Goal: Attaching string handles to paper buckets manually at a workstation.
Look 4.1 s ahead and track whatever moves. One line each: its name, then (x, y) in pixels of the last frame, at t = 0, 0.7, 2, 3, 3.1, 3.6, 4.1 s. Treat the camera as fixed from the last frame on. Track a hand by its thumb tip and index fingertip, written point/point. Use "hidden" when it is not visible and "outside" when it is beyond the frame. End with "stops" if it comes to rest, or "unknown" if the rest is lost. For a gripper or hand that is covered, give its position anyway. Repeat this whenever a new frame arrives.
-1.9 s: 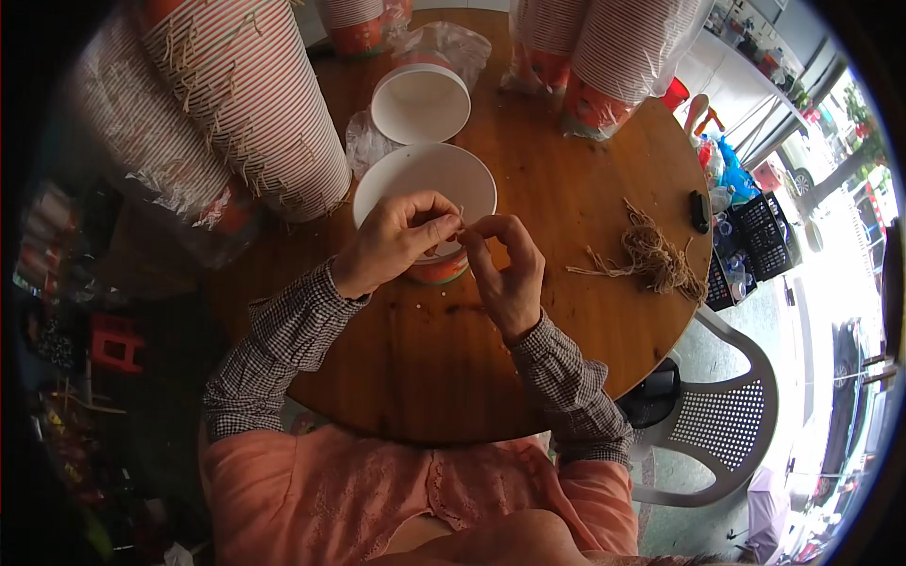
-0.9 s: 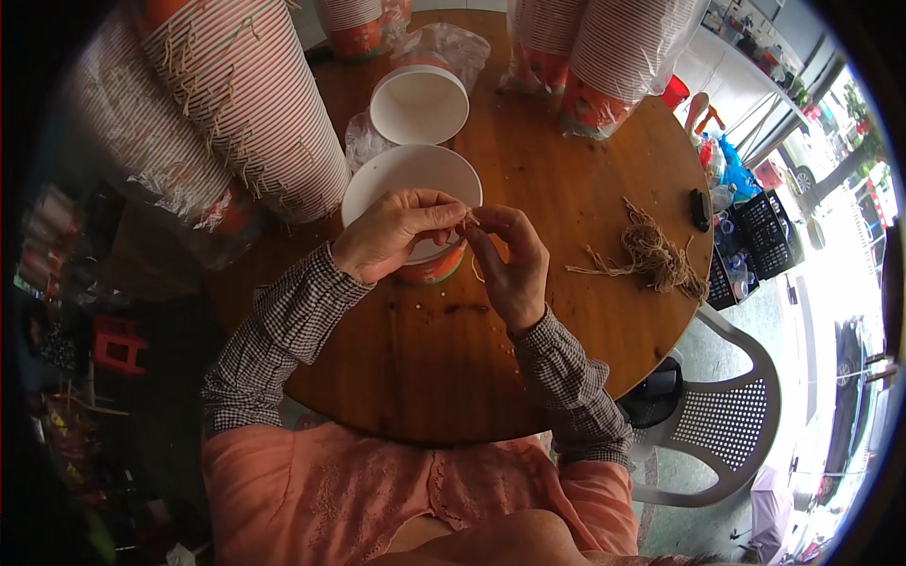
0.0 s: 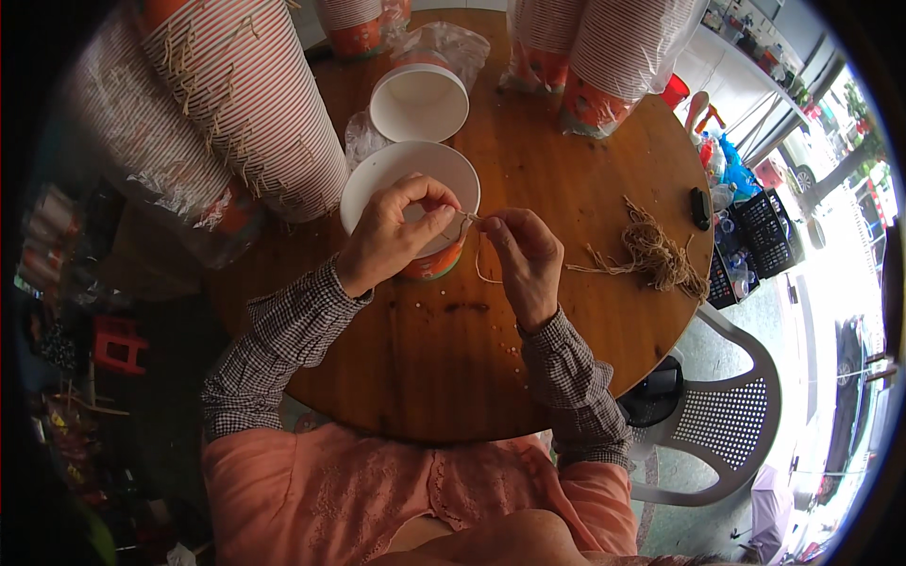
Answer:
orange paper bucket: (412, 204) (410, 203) (423, 209) (446, 216) (444, 219) (456, 248) (462, 250)
piece of twine: (477, 246) (490, 251) (473, 219) (533, 225) (545, 227) (496, 196) (496, 238)
left hand: (453, 208)/(452, 208) (466, 218)/(468, 206) (445, 257)/(445, 248) (459, 269)/(460, 264) (451, 271)/(454, 266) (385, 228)/(389, 210) (486, 299)/(493, 296)
right hand: (494, 220)/(489, 222) (509, 217)/(509, 216) (500, 203)/(480, 220) (603, 199)/(576, 219) (629, 206)/(597, 214) (551, 207)/(534, 164) (572, 258)/(550, 230)

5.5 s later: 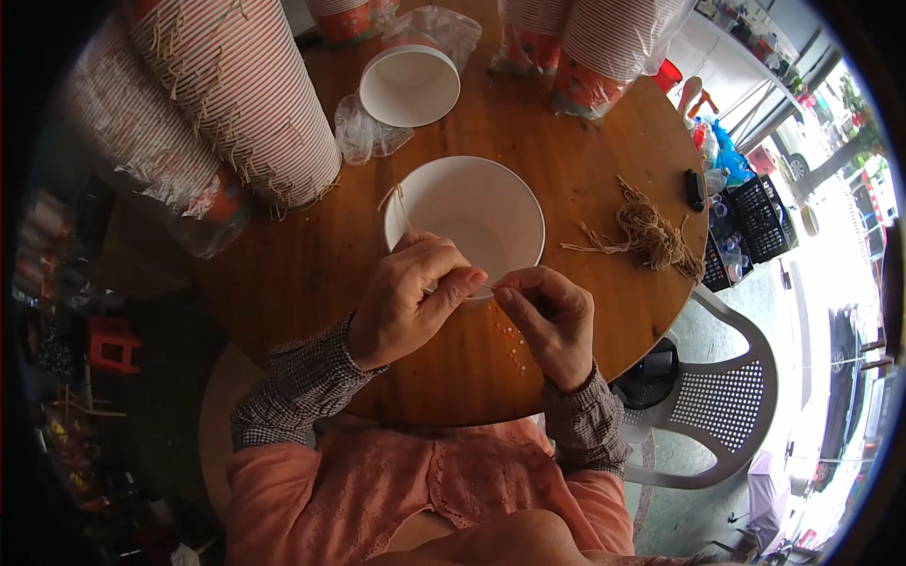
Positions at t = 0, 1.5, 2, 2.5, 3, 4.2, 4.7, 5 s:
orange paper bucket: (464, 228) (453, 226) (405, 222) (407, 217) (413, 212) (407, 178) (437, 150) (445, 150)
piece of twine: (408, 224) (508, 189) (467, 187) (472, 188) (476, 171) (416, 153) (464, 122) (465, 122)
left hand: (484, 278)/(469, 280) (411, 236)/(412, 220) (402, 233)/(407, 224) (425, 251)/(430, 230) (422, 274)/(418, 266) (431, 214)/(421, 189) (458, 178)/(461, 164) (473, 176)/(473, 164)
right hand: (502, 293)/(501, 286) (541, 226)/(538, 223) (452, 267)/(458, 259) (453, 266)/(457, 257) (467, 278)/(468, 265) (439, 204)/(439, 194) (474, 157)/(473, 157) (487, 151)/(484, 148)

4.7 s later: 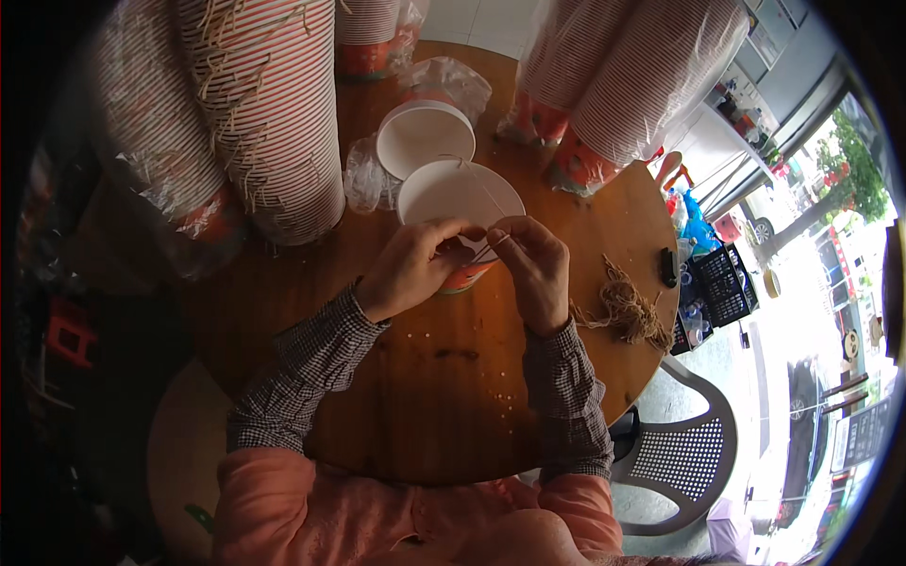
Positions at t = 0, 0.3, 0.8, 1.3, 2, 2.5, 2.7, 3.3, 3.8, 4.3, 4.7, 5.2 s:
orange paper bucket: (460, 221) (467, 222) (473, 242) (473, 246) (489, 232) (479, 251) (477, 254) (482, 259) stops
piece of twine: (491, 198) (490, 197) (498, 240) (487, 240) (493, 211) (484, 235) (481, 234) (485, 244) (476, 244) (475, 241) stops
left hand: (478, 253)/(481, 238) (492, 252)/(491, 240) (488, 254)/(487, 256) (490, 260)/(491, 259) (480, 236)/(486, 224) (464, 216)/(463, 221) (475, 232)/(480, 237) (478, 241)/(481, 239) (471, 231)/(481, 225) (467, 237)/(471, 233) stops
right hand: (496, 234)/(493, 233) (506, 229)/(503, 225) (532, 224)/(527, 215) (507, 248)/(504, 240) (507, 248)/(507, 242) (513, 241)/(514, 234) (489, 254)/(488, 246) (494, 234)/(487, 225) (484, 248)/(478, 243) (494, 237)/(488, 238) (480, 240)/(479, 233) (485, 237)/(486, 228)

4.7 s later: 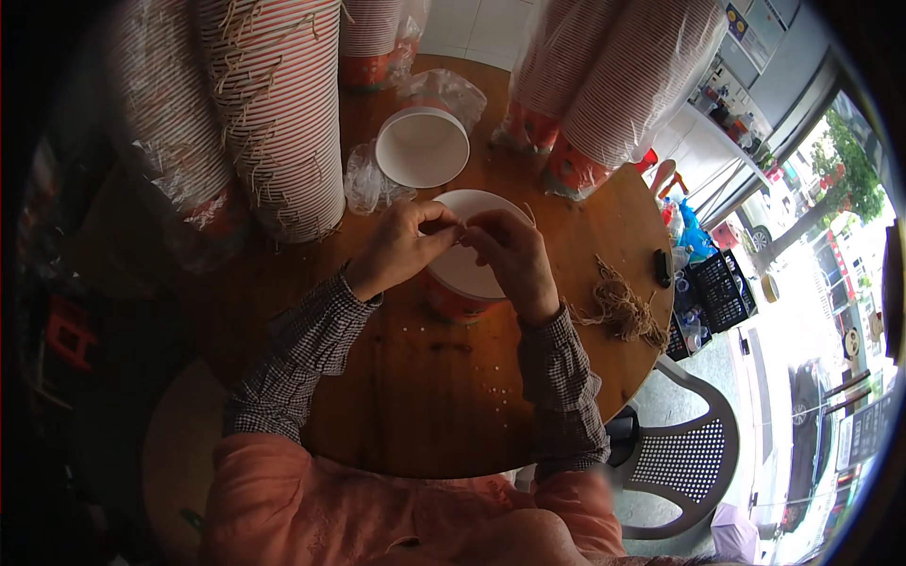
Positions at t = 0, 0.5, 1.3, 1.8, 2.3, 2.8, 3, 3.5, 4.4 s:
piece of twine: (464, 231) (464, 230) (465, 230) (467, 228) (465, 228) (469, 232) (459, 251) (461, 241) (479, 234)
left hand: (459, 231)/(462, 226) (457, 226)/(464, 222) (457, 226)/(456, 219) (455, 230)/(463, 223) (458, 233)/(464, 230) (462, 236)/(465, 236) (457, 244)/(462, 239) (447, 232)/(448, 230) (476, 242)/(469, 233)
right hand: (471, 233)/(470, 227) (476, 229)/(476, 221) (477, 229)/(477, 225) (480, 229)/(479, 221) (472, 232)/(474, 219) (473, 239)/(466, 223) (472, 244)/(467, 235) (483, 239)/(481, 232) (491, 242)/(488, 231)

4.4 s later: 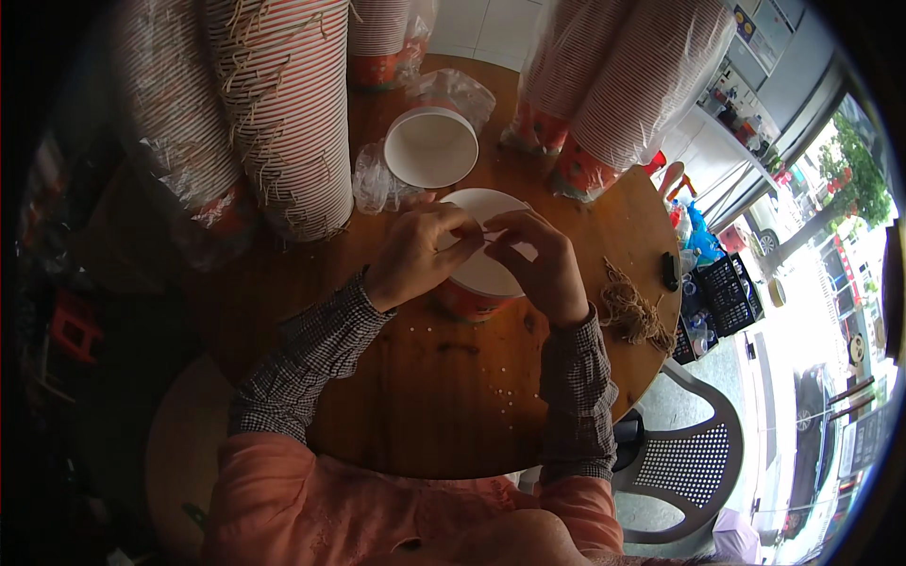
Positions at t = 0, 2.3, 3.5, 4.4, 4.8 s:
orange paper bucket: (481, 252) outside outside stops
right hand: (499, 243)/(496, 232) (474, 331)/(474, 327) (501, 291)/(502, 291) (585, 279)/(584, 281) (600, 305)/(602, 305)

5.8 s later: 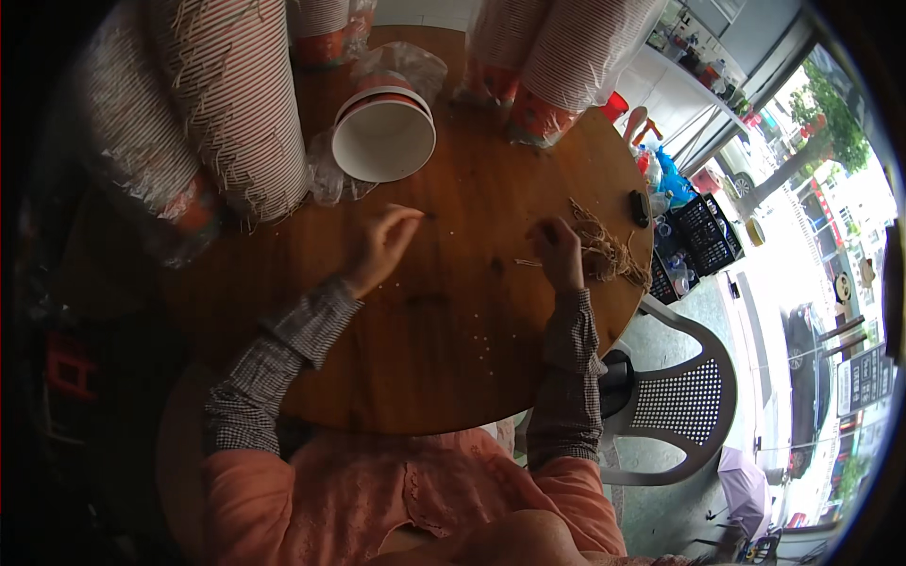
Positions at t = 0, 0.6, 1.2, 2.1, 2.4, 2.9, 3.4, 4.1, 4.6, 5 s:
orange paper bucket: (384, 136) (384, 136) (384, 136) (422, 182) (432, 185) (419, 182) (422, 189) (412, 191) (404, 183) (402, 185)
short stack of orange buckets in plastic sleeve: (388, 86) (388, 86) (388, 86) (445, 131) (455, 127) (447, 128) stops
bundle of twine strings: (603, 252) (582, 247) stops
piece of twine: (537, 238) (496, 246) (508, 246) (525, 242) (523, 238) (517, 249) (505, 251) (497, 252) (498, 245) (463, 240)
left hand: (415, 218)/(419, 212) (494, 243)/(485, 251) (468, 214)/(465, 199) (450, 234)/(451, 227) (455, 245)/(452, 239) (427, 247)/(422, 236) (426, 251)/(426, 232) (432, 254)/(430, 243) (431, 256)/(435, 251) (453, 249)/(451, 246)
right hand: (539, 228)/(538, 227) (501, 250)/(501, 250) (509, 239)/(508, 239) (483, 222)/(478, 224) (481, 212)/(477, 211) (465, 233)/(459, 234) (452, 242)/(450, 238) (441, 248)/(446, 239) (443, 232)/(447, 223) (476, 246)/(471, 240)

